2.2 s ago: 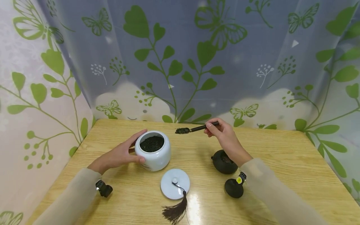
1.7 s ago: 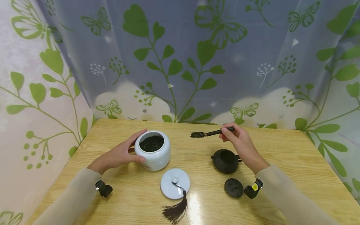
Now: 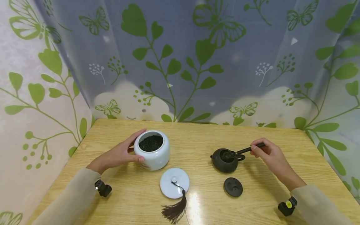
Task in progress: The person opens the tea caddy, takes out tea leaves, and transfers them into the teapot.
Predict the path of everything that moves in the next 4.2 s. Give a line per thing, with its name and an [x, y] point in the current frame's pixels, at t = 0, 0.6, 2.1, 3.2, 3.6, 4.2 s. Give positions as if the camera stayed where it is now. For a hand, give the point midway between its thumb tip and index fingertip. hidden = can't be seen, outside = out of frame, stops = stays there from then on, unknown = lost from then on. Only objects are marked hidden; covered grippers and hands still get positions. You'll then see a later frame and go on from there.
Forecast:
dark wooden tea scoop: [244, 151] [242, 149] [256, 144] [259, 148] [258, 151] [256, 154]
right hand: [248, 144] [245, 145] [259, 142] [261, 148] [260, 151] [258, 157]

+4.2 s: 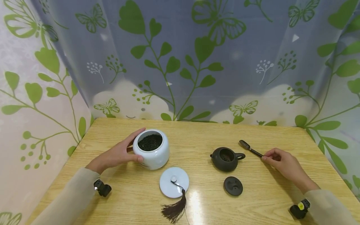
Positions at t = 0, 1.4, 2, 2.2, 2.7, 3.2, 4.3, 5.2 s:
small dark teapot lid: [233, 186] [233, 186] [233, 186] [233, 186] [233, 186] [233, 186] [233, 180] [228, 154]
left hand: [146, 141] [147, 137] [153, 124] [158, 122] [174, 123] [195, 131] [207, 145] [215, 154]
right hand: [258, 155] [255, 149] [248, 150] [242, 152] [230, 164] [229, 176] [230, 175] [226, 150]

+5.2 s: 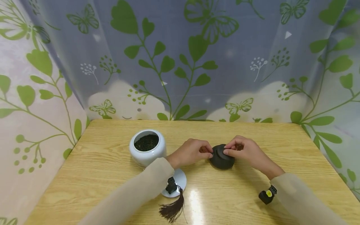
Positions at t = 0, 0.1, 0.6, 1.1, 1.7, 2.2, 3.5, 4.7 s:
white tea caddy lid with tassel: [174, 183] [174, 183] [174, 183] [174, 183] [174, 183] [174, 183] [174, 183] [168, 178]
left hand: [211, 153] [211, 153] [211, 153] [211, 153] [205, 144] [194, 135] [143, 132] [144, 140]
right hand: [223, 148] [222, 148] [221, 149] [220, 149] [211, 145] [196, 150] [169, 174] [168, 174]

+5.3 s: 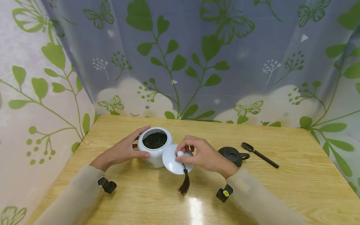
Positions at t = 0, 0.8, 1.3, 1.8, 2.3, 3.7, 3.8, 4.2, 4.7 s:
white tea caddy lid with tassel: [178, 159] [164, 141] [158, 138] [152, 138] stops
left hand: [152, 138] [152, 138] [152, 137] [152, 137] [152, 137] [151, 135] [149, 132] [144, 126] [140, 125]
right hand: [177, 155] [164, 138] [158, 134] [152, 133] [153, 134] [161, 129] [167, 127] [194, 120] [231, 122]

